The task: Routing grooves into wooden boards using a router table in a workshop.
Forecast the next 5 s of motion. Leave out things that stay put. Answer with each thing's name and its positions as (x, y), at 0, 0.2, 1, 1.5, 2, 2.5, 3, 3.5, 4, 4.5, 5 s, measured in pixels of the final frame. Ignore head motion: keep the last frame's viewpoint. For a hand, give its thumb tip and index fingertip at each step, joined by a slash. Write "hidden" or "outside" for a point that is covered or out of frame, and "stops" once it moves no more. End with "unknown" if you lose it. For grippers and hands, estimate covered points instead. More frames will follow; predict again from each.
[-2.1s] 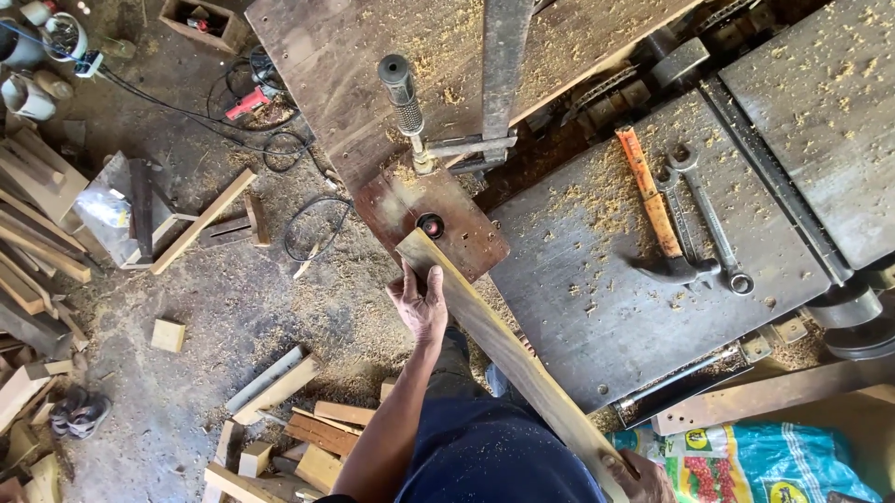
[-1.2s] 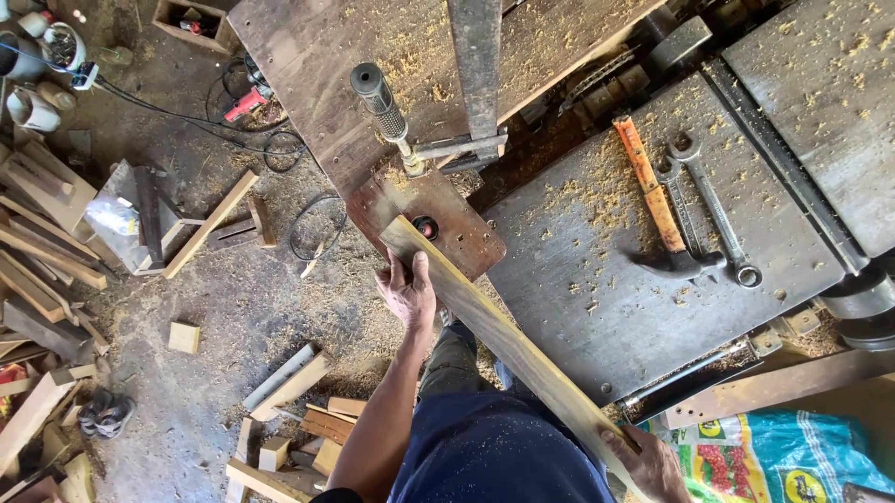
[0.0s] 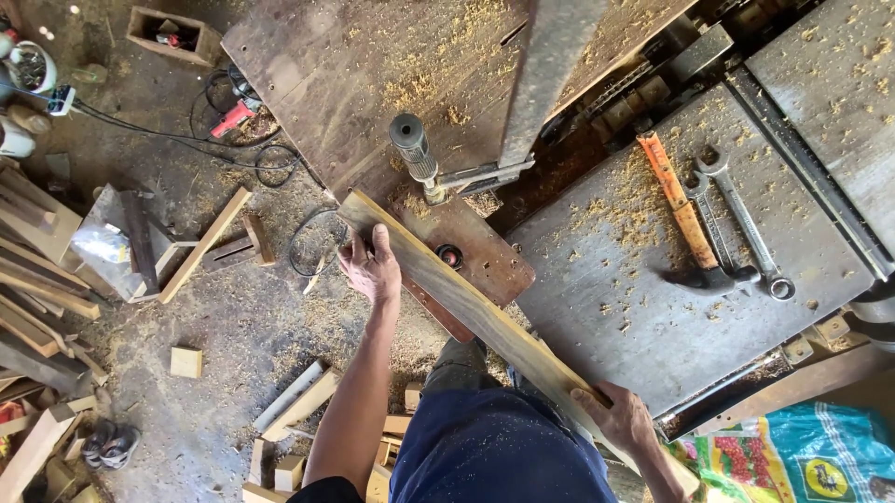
long wooden board with mortise slot: (501, 335) (490, 329) (474, 307) (459, 296) (432, 272) (430, 272) (405, 252) (380, 238) (381, 230) (356, 206) (326, 183)
left hand: (378, 229)/(359, 227) (369, 220)/(348, 218) (401, 254)/(377, 246) (420, 267)/(385, 257) (417, 249)/(366, 251) (405, 244)/(362, 252) (383, 219)/(336, 226) (408, 228)/(352, 236) (404, 223)/(349, 226) (379, 203)/(326, 206) (352, 179)/(294, 182)
right hand: (576, 394)/(593, 411) (563, 386)/(581, 404) (542, 359)/(559, 376) (525, 343)/(537, 344) (490, 312)/(511, 314) (548, 375)/(527, 363) (499, 358)/(479, 347) (472, 343)/(455, 327) (472, 347)/(466, 341) (435, 321)/(427, 312) (410, 293)/(393, 283)

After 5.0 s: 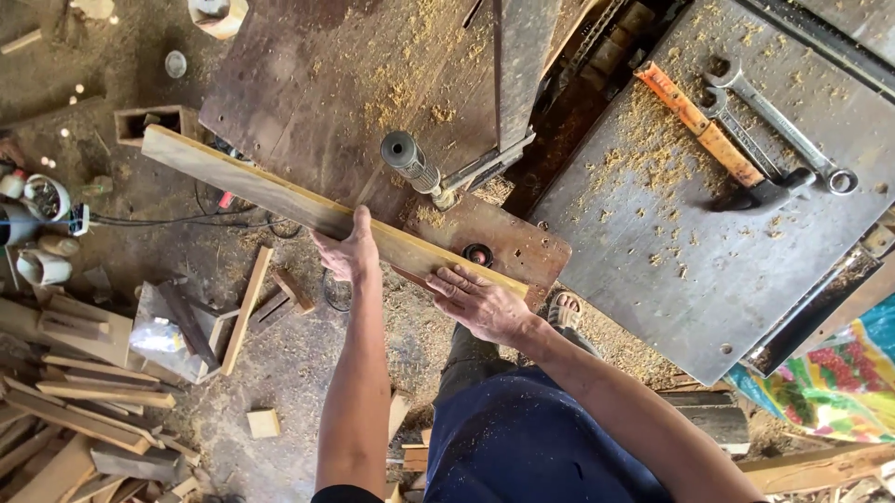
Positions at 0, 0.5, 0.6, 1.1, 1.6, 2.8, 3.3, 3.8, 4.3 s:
long wooden board with mortise slot: (340, 222) (306, 206) (297, 202) (109, 311) outside outside (774, 433) outside outside
left hand: (363, 209)/(309, 230) (328, 199)/(277, 216) (320, 197)/(270, 211) (191, 320)/(165, 304) outside outside unknown
right hand: (454, 304)/(434, 299) (405, 283)/(397, 280) (396, 281)/(389, 277) (322, 427)/(311, 418) outside (744, 442)/(681, 356) (707, 324)/(666, 275) (737, 372)/(709, 383) (753, 328)/(811, 271)

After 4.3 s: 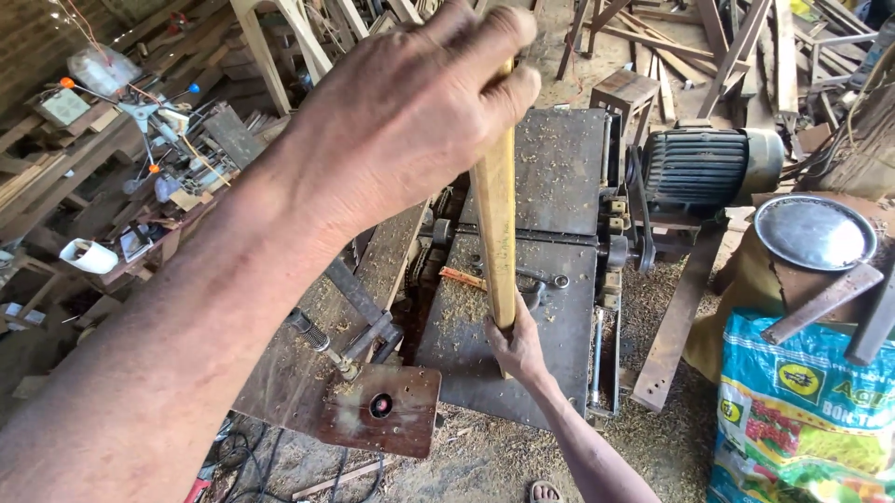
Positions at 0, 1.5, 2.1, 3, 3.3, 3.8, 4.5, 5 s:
left hand: (480, 110)/(501, 71) (469, 107)/(515, 38) (462, 98)/(510, 29) (457, 100)/(507, 28) stops

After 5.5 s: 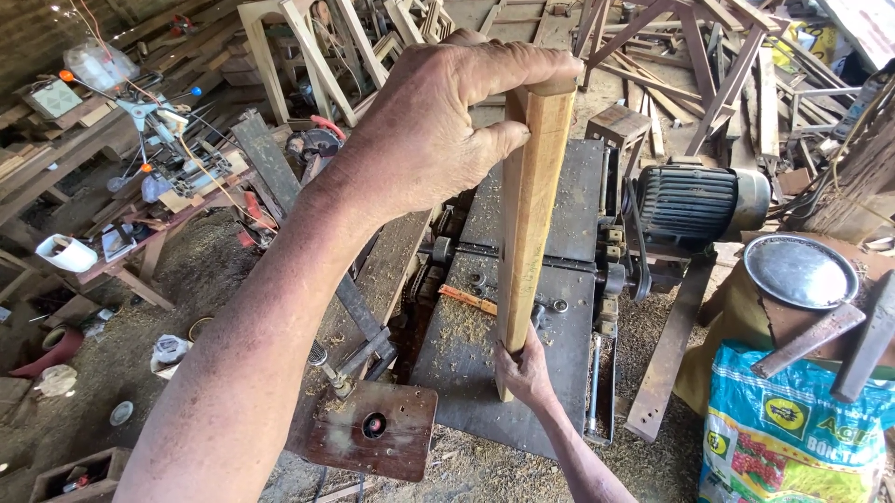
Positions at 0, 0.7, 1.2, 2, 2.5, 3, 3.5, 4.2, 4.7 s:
long wooden board with mortise slot: (524, 245) (525, 243) (525, 243) (506, 235) (509, 238) (510, 235) (508, 234) (507, 235) (517, 238)
left hand: (515, 132)/(572, 69) (514, 130)/(573, 68) (512, 126)/(571, 70) (512, 114)/(526, 54) (518, 117)/(536, 53) (524, 120)/(537, 60) (510, 111)/(529, 53) (506, 108)/(525, 53) (531, 113)/(540, 52)
right hand: (501, 345)/(503, 322) (501, 344)/(502, 328) (501, 344)/(500, 328) (507, 351)/(480, 322) (509, 352)/(482, 324) (508, 352)/(485, 331) (508, 351)/(489, 336) (508, 351)/(487, 335) (504, 344)/(493, 330)

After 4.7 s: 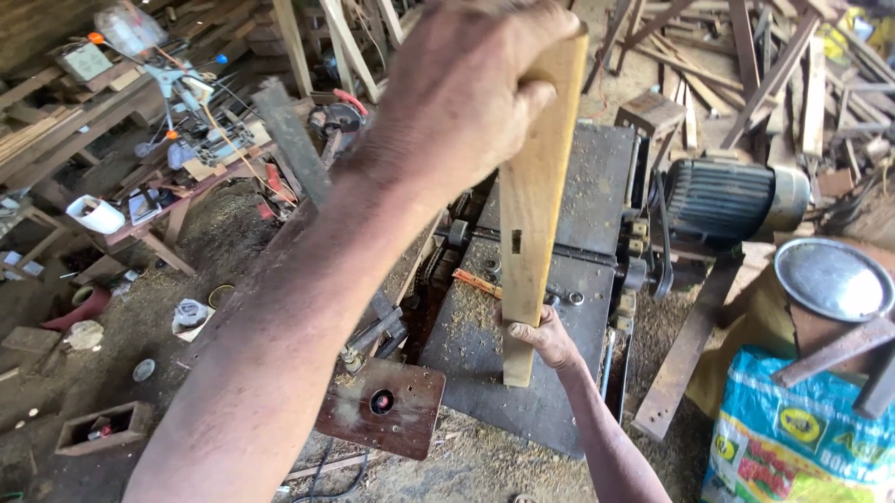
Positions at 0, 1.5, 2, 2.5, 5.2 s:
long wooden board with mortise slot: (531, 224) (354, 466) (275, 486) (278, 381) hidden
left hand: (555, 90)/(569, 21) (189, 407)/(173, 430) (220, 484)/(229, 480) (187, 462)/(195, 457) (160, 226)/(162, 224)

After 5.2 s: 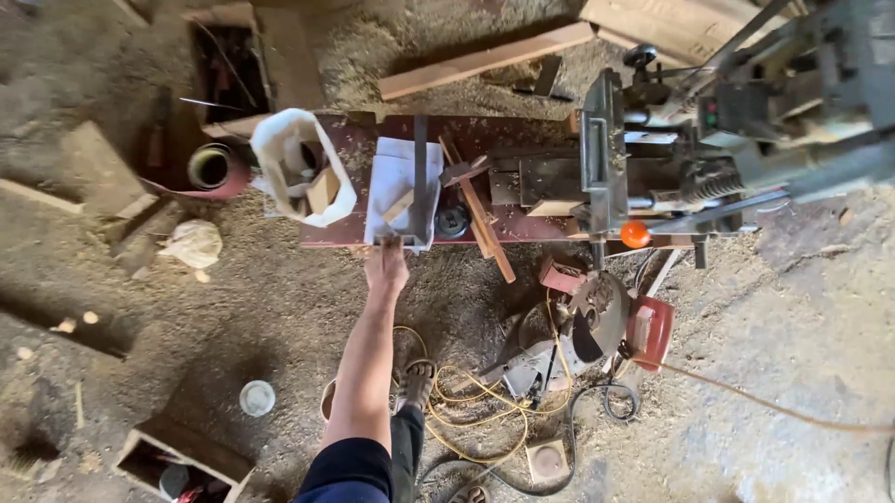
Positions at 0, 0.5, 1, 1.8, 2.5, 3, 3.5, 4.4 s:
metal try square: (418, 203) (398, 218) outside outside outside outside outside outside

